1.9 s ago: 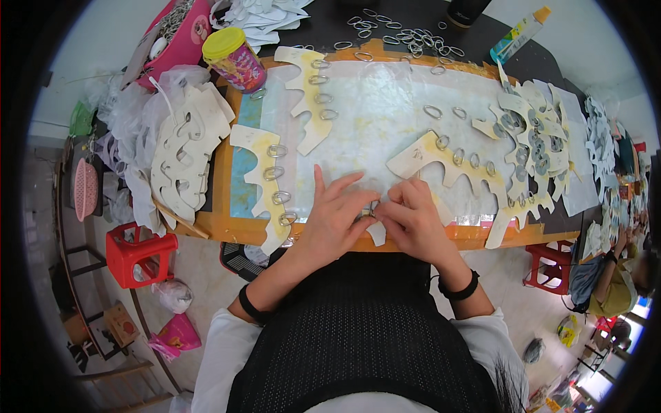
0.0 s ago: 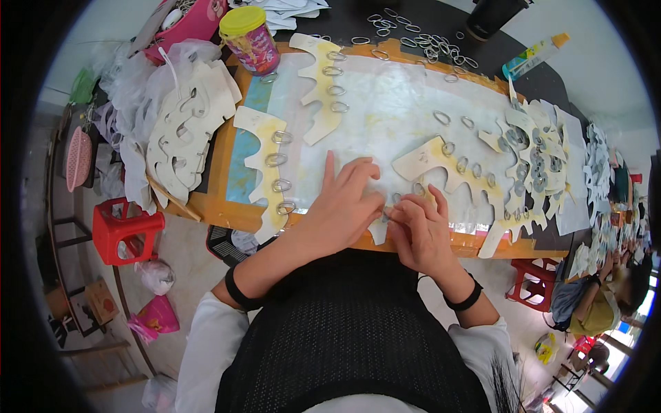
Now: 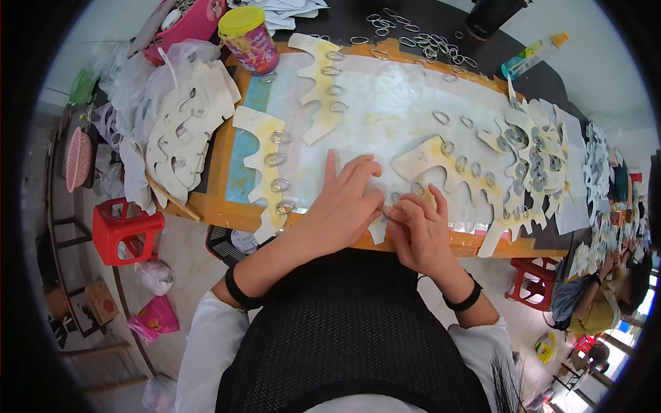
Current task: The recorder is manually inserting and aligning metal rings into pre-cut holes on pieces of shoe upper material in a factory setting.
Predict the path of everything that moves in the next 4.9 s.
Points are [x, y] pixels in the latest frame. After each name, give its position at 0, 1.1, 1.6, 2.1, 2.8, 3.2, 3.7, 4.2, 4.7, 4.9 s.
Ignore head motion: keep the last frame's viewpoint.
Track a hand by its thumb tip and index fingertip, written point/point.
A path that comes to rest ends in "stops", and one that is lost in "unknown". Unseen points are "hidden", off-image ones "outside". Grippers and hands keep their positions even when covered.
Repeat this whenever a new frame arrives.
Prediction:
cream shoe upper piece with metal rings: [379, 223] [369, 222] [368, 224] [376, 217] [375, 221] [369, 209] [364, 221] [340, 204] [334, 183] [332, 179]
left hand: [376, 210]/[376, 203] [356, 218]/[358, 214] [347, 236]/[362, 220] [350, 239]/[365, 222] [351, 233]/[362, 213] [364, 222]/[357, 203] [367, 247]/[360, 248] [334, 200]/[354, 197] [345, 207]/[346, 204] [346, 204]/[346, 202]
right hand: [396, 221]/[397, 207] [387, 230]/[383, 213] [379, 234]/[382, 224] [408, 191]/[411, 174] [379, 215]/[373, 180] [383, 198]/[394, 152] [368, 217]/[371, 220] [361, 219]/[358, 221] [375, 211]/[378, 193] [368, 214]/[371, 200]

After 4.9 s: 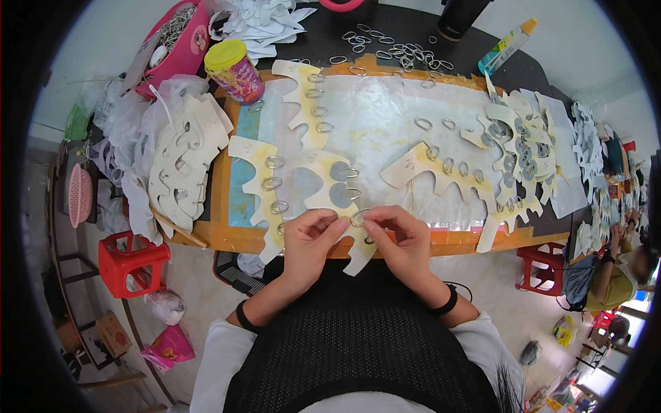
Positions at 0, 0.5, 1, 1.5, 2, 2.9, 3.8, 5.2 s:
cream shoe upper piece with metal rings: [329, 196] [328, 198] [341, 230] [350, 227] stops
left hand: [346, 219]/[345, 217] [348, 215]/[322, 186] [346, 257]/[297, 209] [374, 233]/[374, 200] [369, 235]/[376, 230] [370, 229]/[374, 204] [369, 233]/[374, 224] [371, 232]/[375, 222]
right hand: [367, 225]/[368, 212] [367, 220]/[369, 209] [385, 230]/[383, 224] [387, 226]/[385, 221] [399, 233]/[394, 221] [397, 233]/[395, 219] [398, 233]/[388, 219] [400, 230]/[397, 220]

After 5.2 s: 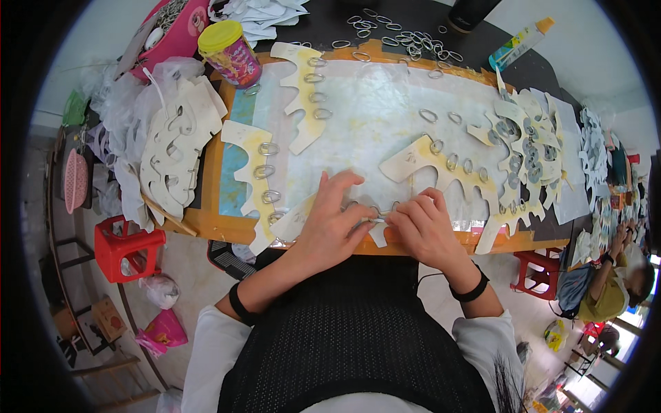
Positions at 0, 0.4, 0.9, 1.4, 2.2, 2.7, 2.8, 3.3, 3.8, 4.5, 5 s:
left hand: [367, 224]/[371, 215] [367, 227]/[371, 220] [366, 228]/[370, 222] [363, 227]/[372, 223] [367, 215]/[370, 207] [355, 217]/[369, 207] [357, 216]/[369, 209] [346, 226]/[357, 220] [352, 228]/[355, 221] [356, 227]/[356, 217] [358, 228]/[358, 221]
right hand: [397, 224]/[394, 213] [395, 229]/[388, 216] [392, 228]/[387, 218] [396, 238]/[394, 226] [383, 233]/[387, 211] [388, 234]/[373, 221] [388, 234]/[373, 219] [386, 236]/[370, 219] [386, 230]/[375, 208] [379, 226]/[374, 204] [381, 222]/[373, 206]

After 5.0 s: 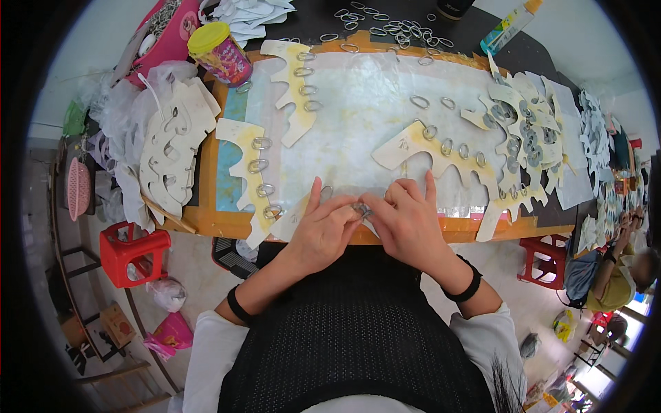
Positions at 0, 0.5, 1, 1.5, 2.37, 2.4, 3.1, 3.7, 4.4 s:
cream shoe upper piece with metal rings: [344, 213] [347, 211] [347, 211] [348, 215] [353, 214] [353, 213] [328, 197] [332, 195] [334, 208]
left hand: [358, 221]/[357, 213] [361, 217]/[362, 208] [358, 221]/[366, 216] [356, 240]/[371, 222] [361, 236]/[375, 219] [361, 235]/[375, 219] [362, 216]/[373, 204] [358, 241]/[361, 238] [364, 242]/[368, 220]
right hand: [380, 213]/[371, 198] [385, 215]/[379, 202] [391, 216]/[382, 207] [397, 229]/[387, 219] [389, 210]/[393, 200] [389, 211]/[394, 203] [370, 223]/[380, 224] [375, 225]/[367, 231] [366, 219]/[365, 215]

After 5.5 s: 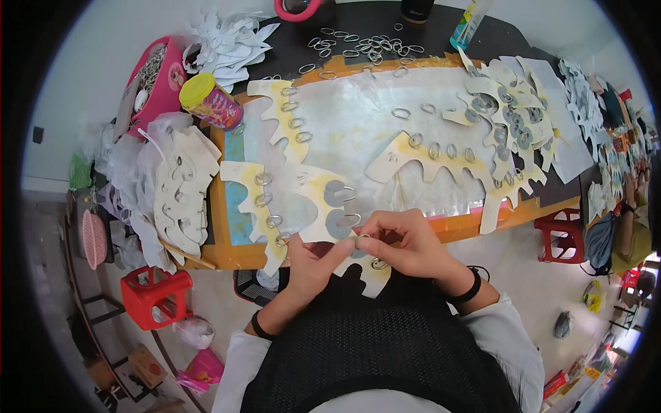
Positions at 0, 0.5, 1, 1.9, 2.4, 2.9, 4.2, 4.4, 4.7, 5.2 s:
cream shoe upper piece with metal rings: [325, 221] [333, 217] [322, 224] [320, 230] [322, 236] [319, 231] [319, 225] [324, 223] [337, 219] [342, 220]
left hand: [344, 245]/[342, 216] [327, 222]/[340, 202] [335, 236]/[340, 217] [354, 257]/[350, 223] [352, 272]/[347, 226] [347, 233]/[346, 223] [313, 223]/[324, 202] [313, 227]/[313, 200] [320, 238]/[304, 216] [353, 236]/[349, 212]
right hand: [362, 243]/[366, 242] [369, 228]/[369, 232] [362, 241]/[375, 244] [365, 248]/[376, 249] [364, 244]/[369, 238] [360, 250]/[370, 241] [358, 239]/[362, 242] [366, 236]/[373, 237] [378, 224]/[380, 197] [378, 235]/[377, 219]

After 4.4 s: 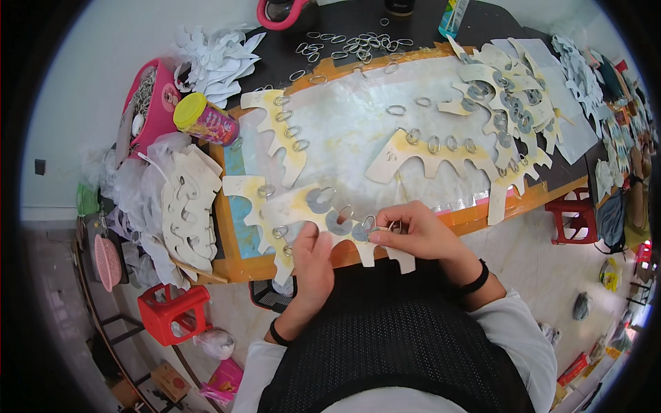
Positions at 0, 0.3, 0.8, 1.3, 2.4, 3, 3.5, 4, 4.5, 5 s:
cream shoe upper piece with metal rings: [333, 227] [345, 222] [350, 222] [350, 222] [350, 223] [349, 221] [349, 222] [352, 224] [343, 226] [336, 224]
left hand: [322, 232]/[320, 206] [329, 243]/[311, 223] [362, 237]/[356, 214] [369, 234]/[362, 207] [361, 236]/[371, 226] [359, 251]/[367, 230] [361, 252]/[370, 228] [359, 254]/[371, 228] [349, 269]/[341, 247] [377, 255]/[375, 237]
right hand: [375, 237]/[382, 238] [386, 224]/[386, 197] [388, 235]/[384, 219] [389, 230]/[385, 218] [391, 235]/[385, 223] [388, 249]/[389, 235] [388, 246]/[386, 241] [412, 224]/[412, 212] [394, 229]/[387, 218] [404, 243]/[400, 231]

